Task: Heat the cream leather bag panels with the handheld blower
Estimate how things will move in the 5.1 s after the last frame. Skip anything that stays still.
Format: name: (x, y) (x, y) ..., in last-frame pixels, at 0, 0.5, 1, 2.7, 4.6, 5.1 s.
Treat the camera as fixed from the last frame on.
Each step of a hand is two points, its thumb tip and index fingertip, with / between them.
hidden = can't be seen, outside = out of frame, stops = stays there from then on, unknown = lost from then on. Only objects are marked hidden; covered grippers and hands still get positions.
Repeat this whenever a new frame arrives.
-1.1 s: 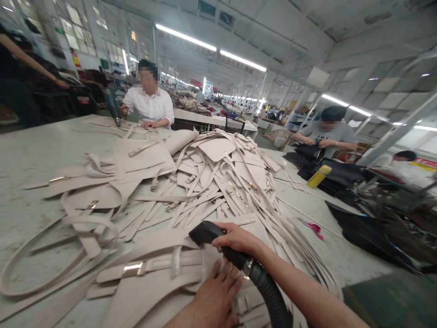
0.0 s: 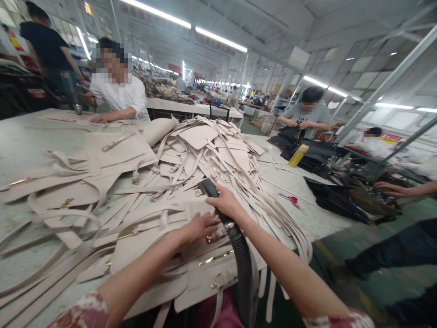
black handheld blower with hose: (214, 196) (216, 263) (216, 260) (287, 289) (206, 225) (243, 246)
cream leather bag panel with straps: (184, 241) (187, 237) (188, 237) (205, 246) (210, 231) (215, 227)
left hand: (217, 229)/(221, 223) (186, 225)/(193, 224) (185, 226)/(192, 224) (190, 232)/(195, 224) (194, 224)/(196, 220) unknown
right hand: (208, 203)/(206, 191) (220, 284)/(206, 256) (222, 286)/(209, 249) outside/(287, 280) (207, 243)/(200, 210) (240, 289)/(240, 252)

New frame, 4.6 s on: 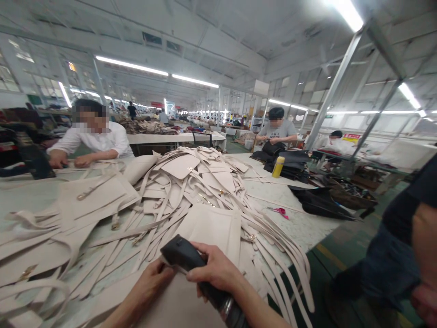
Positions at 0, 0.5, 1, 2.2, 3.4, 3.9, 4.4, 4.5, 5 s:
black handheld blower with hose: (191, 262) (232, 278) (256, 261) (252, 229) (222, 223) (239, 243) (262, 269) (256, 270) (227, 228)
cream leather bag panel with straps: (198, 269) (204, 262) (209, 257) (205, 261) (180, 281) (186, 274) (95, 204) (88, 209) (88, 209)
right hand: (191, 284)/(185, 247) outside/(230, 286) (261, 284)/(251, 252) (251, 231)/(246, 227) (214, 222)/(216, 216) unknown

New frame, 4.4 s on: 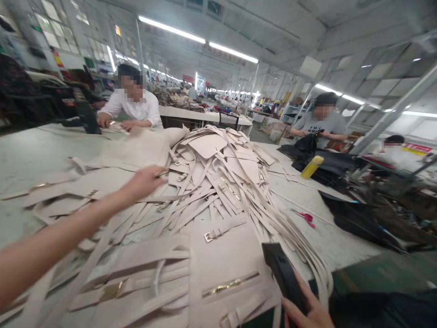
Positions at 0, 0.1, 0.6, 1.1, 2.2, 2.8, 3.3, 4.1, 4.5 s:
black handheld blower with hose: (283, 273) (276, 271) (248, 219) (280, 284) (202, 254) (211, 239) (235, 272) (260, 314) (250, 296)
cream leather bag panel with straps: (195, 278) (195, 278) (191, 272) (191, 257) (175, 264) (181, 269) (191, 232) (204, 250) (204, 253)
left hand: (167, 182)/(167, 173) (191, 224)/(197, 212) (218, 269)/(226, 245) (217, 244)/(220, 227) (171, 243)/(167, 226) (167, 235)/(161, 231) (181, 204)/(175, 201) (202, 299)/(215, 295) (201, 297)/(209, 306)
right hand: (282, 292)/(286, 266) (277, 285)/(280, 261) (245, 223)/(243, 212) (285, 303)/(279, 269) (201, 264)/(194, 247) (205, 253)/(203, 226) (235, 312)/(236, 255) outside/(253, 297) outside/(241, 279)

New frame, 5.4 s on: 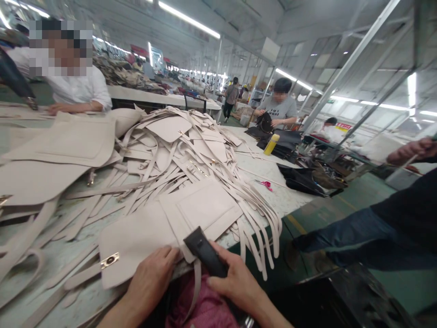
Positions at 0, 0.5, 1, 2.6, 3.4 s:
black handheld blower with hose: (207, 255) (218, 272) (211, 250) (214, 186) (161, 201)
cream leather bag panel with straps: (171, 228) (169, 227) (171, 225) (162, 238) hidden
left hand: (168, 265)/(178, 260) (192, 248)/(195, 251) (197, 244)/(200, 248) (209, 264)/(217, 233) unknown
right hand: (214, 285)/(203, 248) (229, 313)/(218, 261) (216, 284)/(211, 244) (208, 187)/(207, 179) (157, 206)/(154, 195)

